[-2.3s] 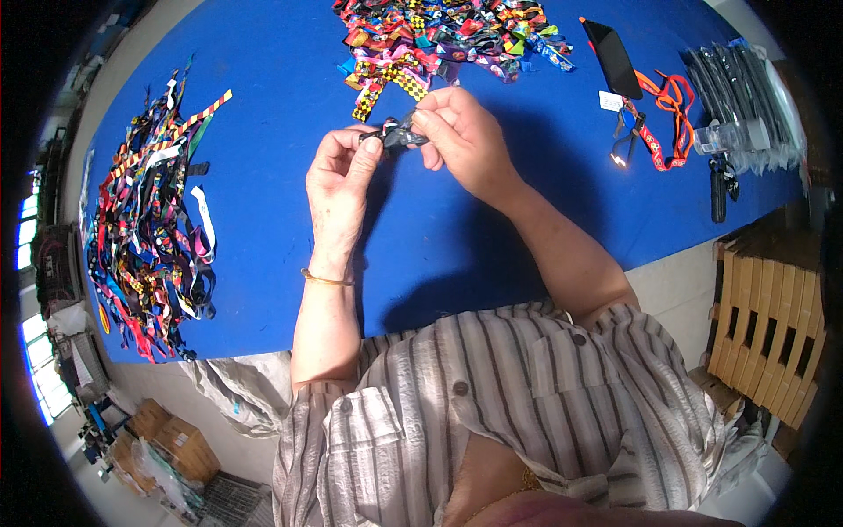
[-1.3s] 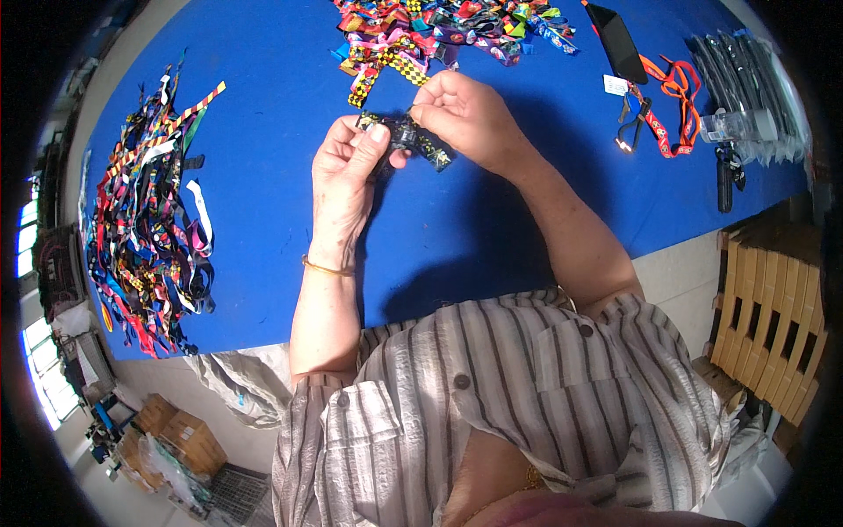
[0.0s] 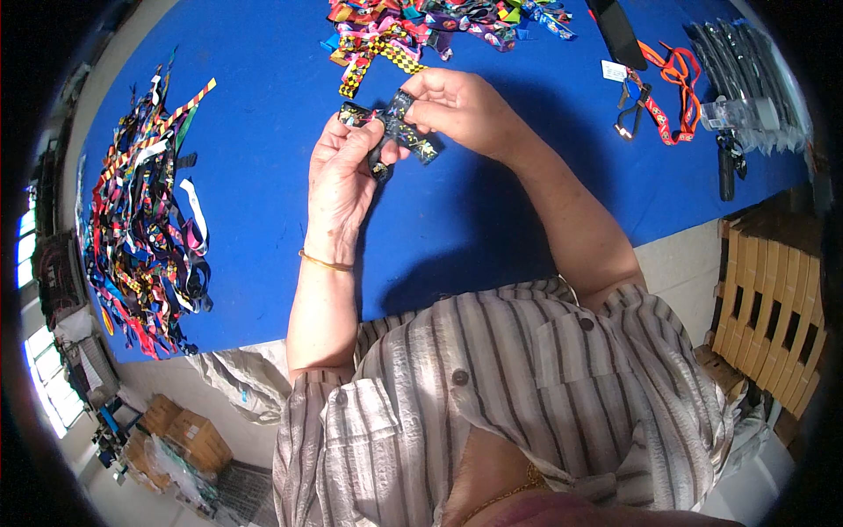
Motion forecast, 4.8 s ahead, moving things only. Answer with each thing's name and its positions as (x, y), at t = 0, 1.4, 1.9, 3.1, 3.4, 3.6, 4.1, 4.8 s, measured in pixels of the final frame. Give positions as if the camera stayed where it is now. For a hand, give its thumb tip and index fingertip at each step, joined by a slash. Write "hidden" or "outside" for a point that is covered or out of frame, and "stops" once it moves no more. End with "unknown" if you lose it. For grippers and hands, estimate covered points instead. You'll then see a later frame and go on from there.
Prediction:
black patterned ribbon bow: (389, 124) (391, 114) (391, 113) (386, 121) (390, 119) (379, 115) (371, 115) (418, 138)
left hand: (371, 122)/(370, 118) (372, 115)/(375, 121) (365, 116)/(369, 121) (366, 116)/(373, 112) (384, 123)/(384, 118) (370, 119)/(368, 117) (361, 118)/(378, 109) (424, 143)/(432, 135)
right hand: (410, 111)/(394, 103) (400, 96)/(404, 93) (413, 86)/(422, 88) (401, 101)/(396, 94) (399, 102)/(400, 99) (396, 116)/(396, 113) (419, 129)/(421, 133) (401, 118)/(399, 116)

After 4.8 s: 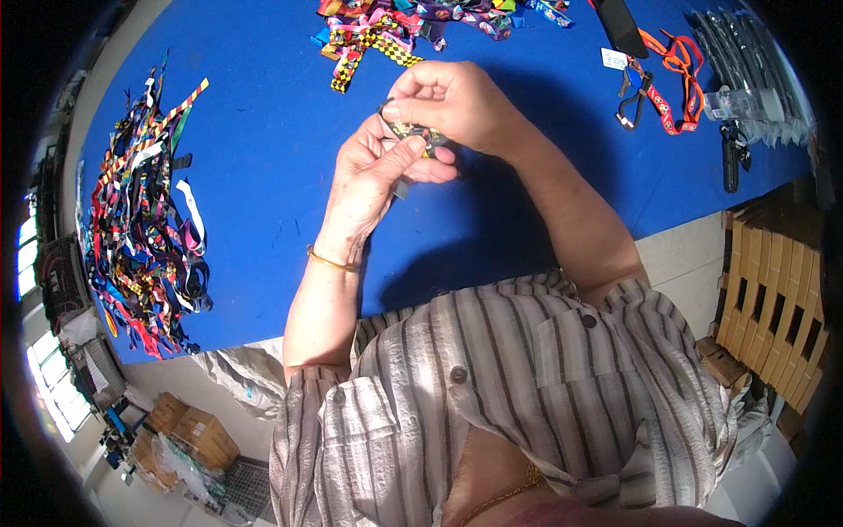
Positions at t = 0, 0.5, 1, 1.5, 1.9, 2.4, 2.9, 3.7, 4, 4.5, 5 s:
black patterned ribbon bow: (412, 132) (392, 113) (396, 108) (388, 114) (382, 112) (387, 113) (395, 104) (382, 104) (407, 72) (379, 101) (356, 104)
left hand: (418, 136)/(427, 128) (378, 115)/(399, 114) (365, 113)/(378, 115) (364, 116)/(372, 111) (345, 110)/(364, 115) (341, 114)/(367, 131) (364, 118)/(377, 113) (372, 115)/(372, 121) (377, 116)/(383, 102) (361, 120)/(359, 106) (344, 109)/(351, 107)
right hand: (394, 112)/(392, 109) (413, 97)/(390, 85) (411, 83)/(396, 80) (404, 90)/(391, 94) (405, 88)/(398, 85) (411, 82)/(393, 94) (427, 73)/(393, 98) (390, 107)/(388, 104) (409, 68)/(424, 81) (389, 95)/(381, 90) (388, 123)/(388, 108)

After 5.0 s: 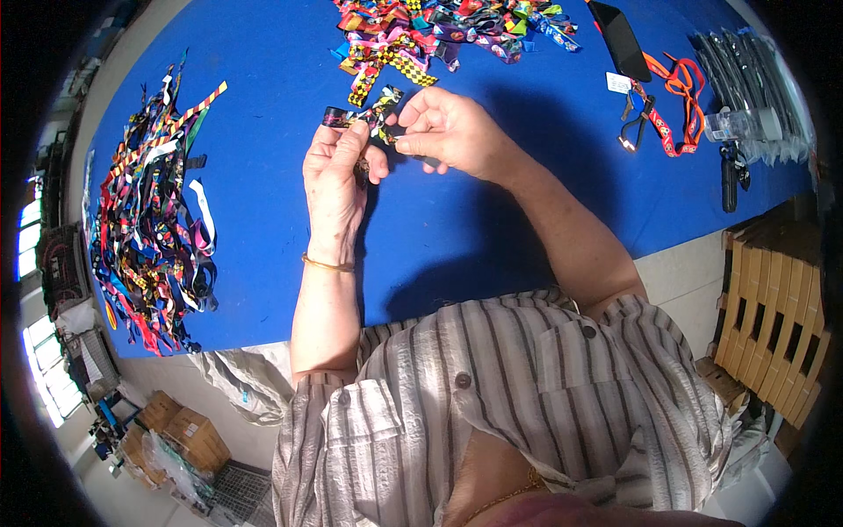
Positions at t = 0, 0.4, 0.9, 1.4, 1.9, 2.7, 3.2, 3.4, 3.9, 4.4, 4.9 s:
black patterned ribbon bow: (373, 120) (405, 137) (433, 145) (430, 141) (539, 88) (547, 33) (546, 27) (548, 25) (568, 39) stops
left hand: (358, 124)/(365, 122) (392, 131)/(401, 131) (421, 145)/(421, 150) (419, 150)/(417, 151) (471, 162)/(470, 160) (466, 159)/(465, 159) (464, 160)/(463, 158) (464, 159)/(463, 157) (446, 140)/(439, 136) (656, 308)/(662, 283) (646, 402)/(653, 407)
right hand: (401, 140)/(401, 125) (428, 97)/(421, 94) (408, 126)/(412, 130) (444, 136)/(447, 134) (557, 86)/(558, 81) (553, 31)/(555, 27) (551, 29)/(554, 24) (558, 31)/(562, 24) (419, 218)/(424, 207) (366, 238)/(356, 230) (361, 243)/(349, 232)

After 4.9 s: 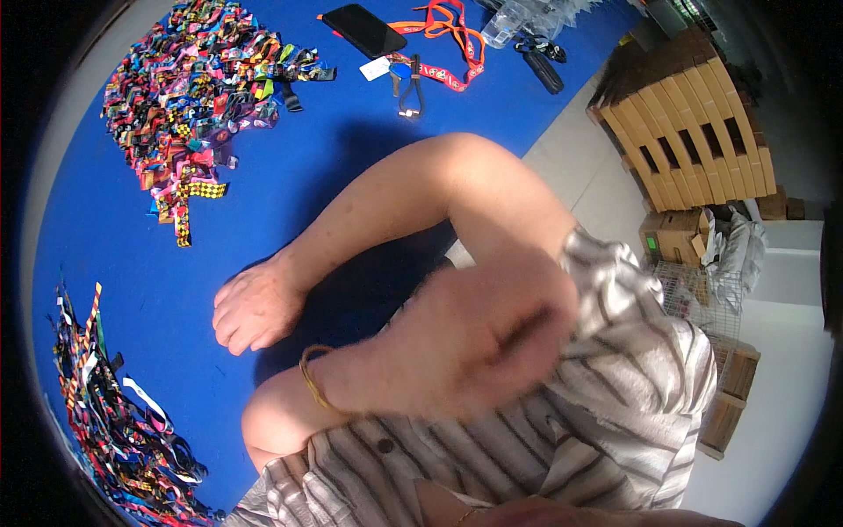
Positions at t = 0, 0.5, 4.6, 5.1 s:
left hand: (551, 323)/(559, 323) (448, 243)/(457, 233) (521, 293)/(556, 231) (549, 265)/(563, 255)

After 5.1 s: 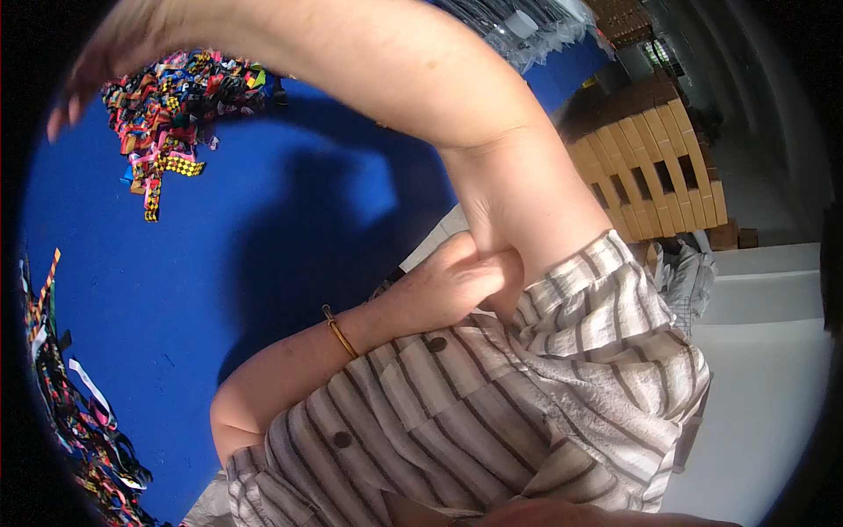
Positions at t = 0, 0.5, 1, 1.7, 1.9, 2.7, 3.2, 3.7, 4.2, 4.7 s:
white ribbon with colorful print: (88, 382) (88, 382) (88, 382) (88, 382) (88, 382) (88, 382) (96, 383) (166, 323) (193, 280) (208, 256)
left hand: (513, 263)/(524, 257) (528, 270)/(544, 258) (561, 306)/(563, 264) (496, 380)/(455, 354) (492, 299)/(483, 285) (110, 366)/(111, 371) (104, 398)/(105, 406) (212, 316)/(202, 305) (181, 322)/(179, 325) (150, 359)/(155, 369)

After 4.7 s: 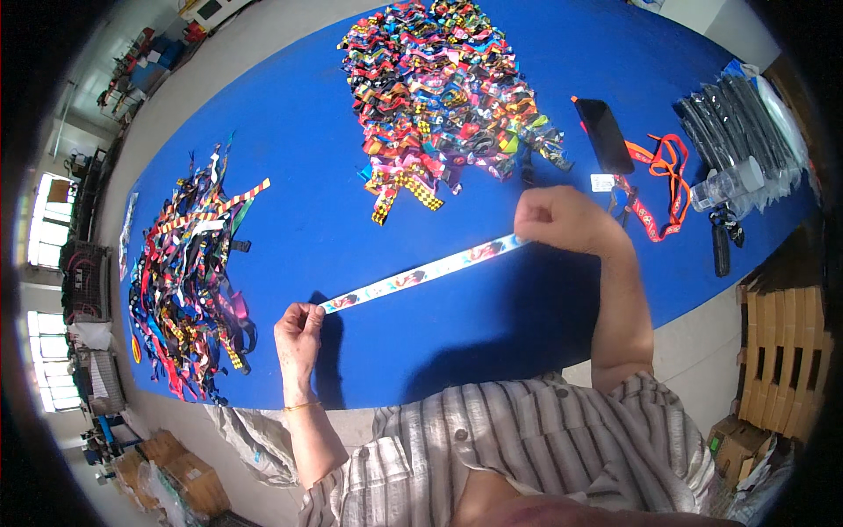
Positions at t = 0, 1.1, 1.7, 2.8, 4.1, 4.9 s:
white ribbon with colorful print: (419, 275) (435, 282) (456, 273) (453, 286) (425, 263) (440, 249)
left hand: (320, 305)/(319, 313) (419, 300)/(420, 288) (448, 257)/(450, 246) (449, 257)/(451, 264) (396, 236)/(410, 236) (436, 245)/(447, 248)
right hand: (522, 226)/(527, 225) (437, 287)/(436, 271) (450, 256)/(429, 233) (450, 246)/(450, 242) (457, 242)/(461, 231) (457, 248)/(454, 251)

